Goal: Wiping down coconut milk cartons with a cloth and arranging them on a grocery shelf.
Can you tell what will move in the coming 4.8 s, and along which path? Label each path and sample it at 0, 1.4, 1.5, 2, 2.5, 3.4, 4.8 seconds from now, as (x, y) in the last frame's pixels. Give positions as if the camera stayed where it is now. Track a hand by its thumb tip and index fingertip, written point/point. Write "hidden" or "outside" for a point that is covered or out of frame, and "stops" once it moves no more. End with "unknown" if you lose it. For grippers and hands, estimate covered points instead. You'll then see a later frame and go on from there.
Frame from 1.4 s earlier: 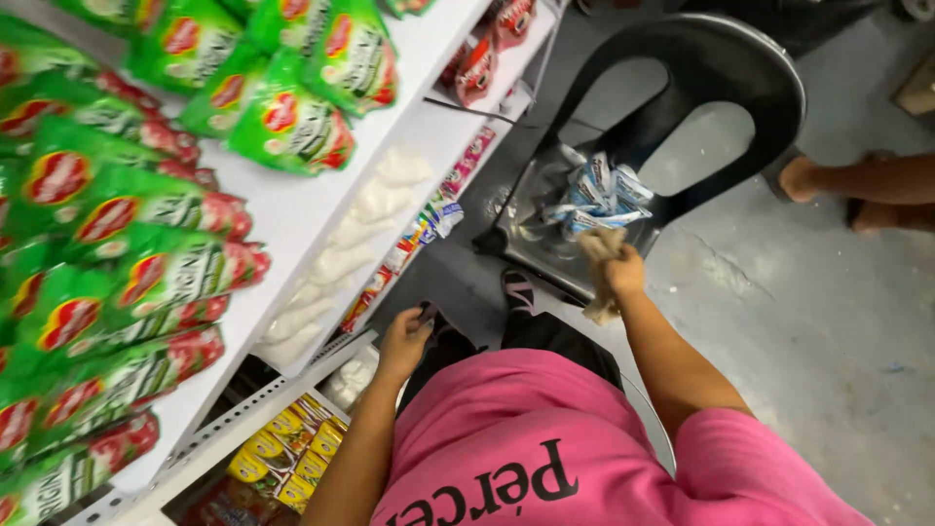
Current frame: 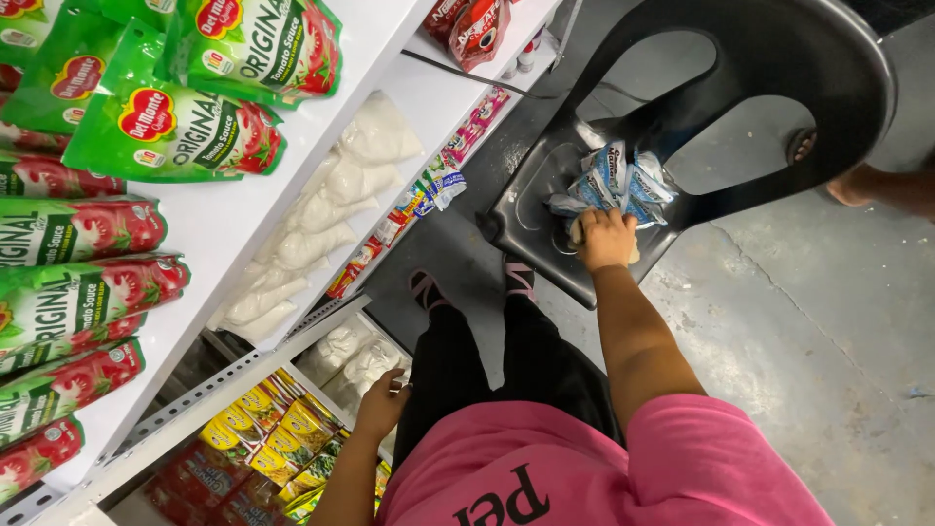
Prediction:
beige cloth: (581, 234) (517, 411) (471, 456) (265, 520) (201, 519) (359, 421) outside
blue coconut milk pouch: hidden (460, 396) (424, 443) (348, 436) (352, 435) (272, 426) outside
left hand: (408, 389)/(403, 371) (472, 434)/(477, 340) (437, 448)/(459, 366) (267, 451)/(318, 380) (238, 419)/(313, 362) (216, 486)/(255, 376) outside/(209, 463)
right hand: (584, 238)/(586, 216) (529, 377)/(500, 375) (456, 426)/(430, 412) outside/(261, 525) outside/(197, 515) (357, 417)/(351, 366) outside

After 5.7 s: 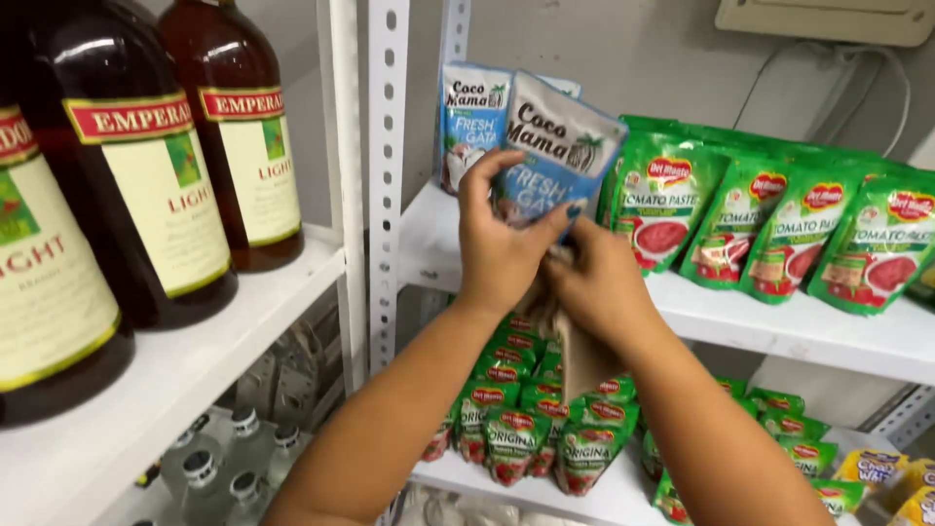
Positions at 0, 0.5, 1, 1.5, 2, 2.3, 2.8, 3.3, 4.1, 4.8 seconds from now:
beige cloth: (573, 339) (553, 288) (557, 285) (554, 268) (553, 266) (542, 271) outside outside outside outside
blue coconut milk pouch: (552, 164) (529, 149) (531, 144) (538, 137) (543, 137) (541, 126) hidden hidden hidden hidden
left hand: (578, 209)/(515, 154) (529, 207)/(515, 177) (521, 203)/(527, 180) (522, 191)/(533, 173) (526, 189)/(538, 171) (529, 168)/(543, 130) outside outside outside outside
right hand: (544, 273)/(551, 248) (540, 221)/(557, 217) (525, 220)/(532, 220) (526, 213)/(537, 209) (530, 213)/(544, 206) (534, 186)/(541, 174) outside outside outside outside

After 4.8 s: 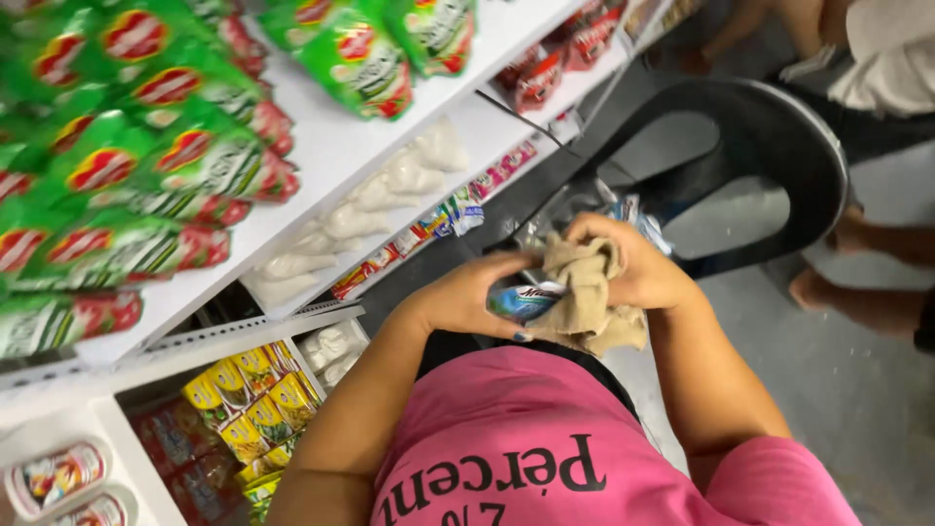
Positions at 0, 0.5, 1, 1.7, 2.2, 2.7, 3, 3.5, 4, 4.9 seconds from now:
beige cloth: (587, 295) (422, 356) (406, 345) (442, 272) (554, 234) (421, 344) (405, 359) (429, 310) (444, 241) outside
blue coconut milk pouch: (523, 300) (428, 276) (396, 273) (406, 292) (475, 297) (437, 250) (418, 244) (415, 306) (397, 318) hidden
left hand: (525, 333)/(536, 267) (381, 264)/(462, 265) (358, 264)/(429, 255) (431, 298)/(418, 243) (459, 288)/(473, 259) (376, 266)/(453, 259) (386, 267)/(447, 265) (395, 274)/(444, 273) (366, 287)/(431, 264) unknown
right hand: (577, 301)/(574, 252) (446, 414)/(398, 375) (438, 400)/(391, 373) (436, 335)/(449, 242) (505, 256)/(547, 210) (452, 425)/(402, 399) (429, 432)/(382, 410) (466, 345)/(419, 320) (476, 287)/(437, 285) unknown

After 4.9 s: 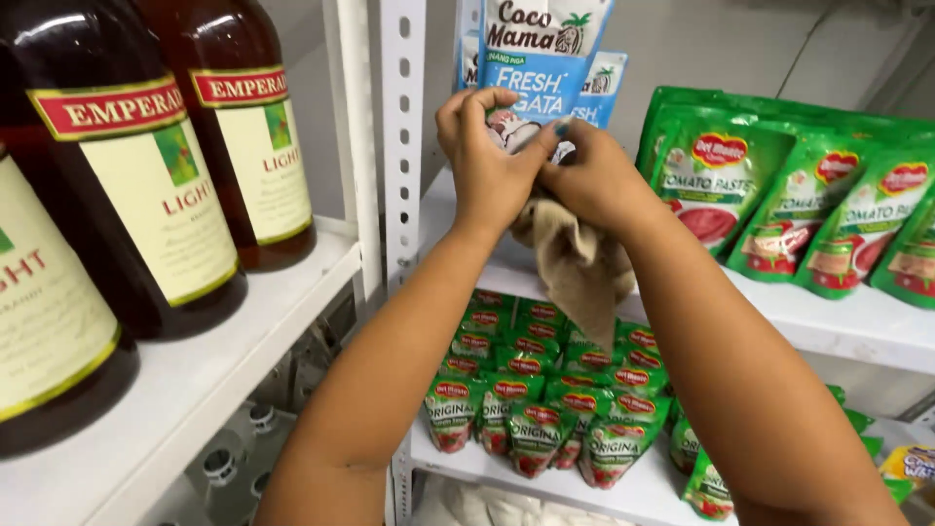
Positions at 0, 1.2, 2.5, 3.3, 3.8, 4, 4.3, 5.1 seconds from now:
beige cloth: (581, 263) (623, 252) outside outside outside outside outside outside
blue coconut milk pouch: (532, 70) (510, 108) stops
left hand: (555, 134)/(512, 102) (605, 178)/(602, 136) outside outside outside outside outside outside
right hand: (542, 174)/(548, 156) (658, 217)/(694, 194) outside outside outside outside outside outside

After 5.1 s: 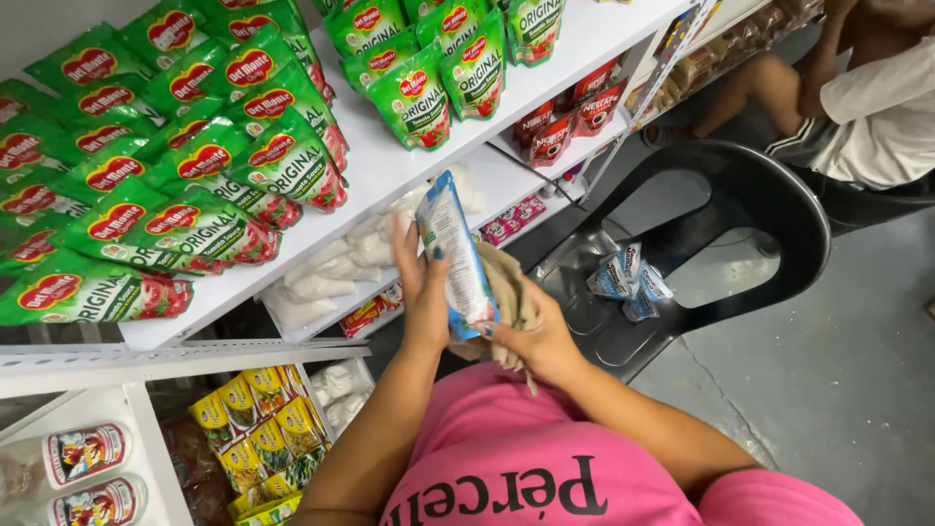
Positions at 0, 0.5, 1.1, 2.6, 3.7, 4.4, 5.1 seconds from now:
beige cloth: (504, 304) (547, 285) (510, 312) (555, 229) outside outside outside
blue coconut milk pouch: (457, 256) (455, 262) (499, 257) (483, 327) hidden hidden outside
left hand: (444, 244)/(399, 213) (404, 249)/(455, 232) (417, 262)/(482, 240) (502, 356)/(501, 297) unknown
right hand: (486, 333)/(497, 278) (535, 347)/(520, 277) (487, 362)/(456, 327) (550, 221)/(571, 186) outside outside outside

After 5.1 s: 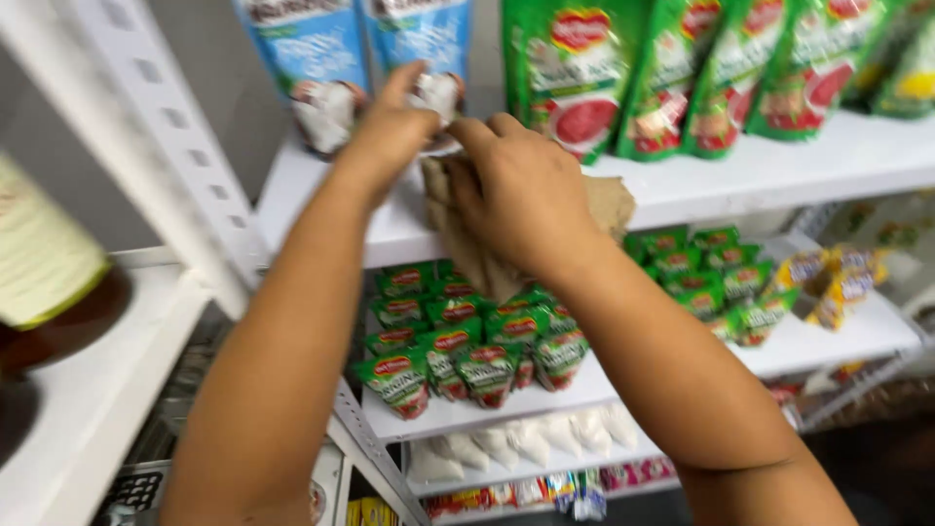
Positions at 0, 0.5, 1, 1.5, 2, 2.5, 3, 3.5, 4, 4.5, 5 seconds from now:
beige cloth: (489, 241) (687, 483) outside outside outside outside (865, 520) (878, 505) outside outside outside
blue coconut milk pouch: hidden hidden hidden hidden outside outside outside outside (813, 498) outside outside
left hand: (438, 119)/(425, 62) (633, 471)/(648, 440) outside outside outside (766, 489)/(815, 524) (761, 468)/(807, 504) outside (825, 506)/(756, 423) (755, 473)/(816, 499) (727, 481)/(802, 490)
right hand: (458, 167)/(459, 143) (726, 454)/(701, 444) outside outside outside/(896, 519) outside/(835, 513) outside/(842, 493) outside/(893, 474) outside (841, 508)/(853, 447) outside/(817, 479)

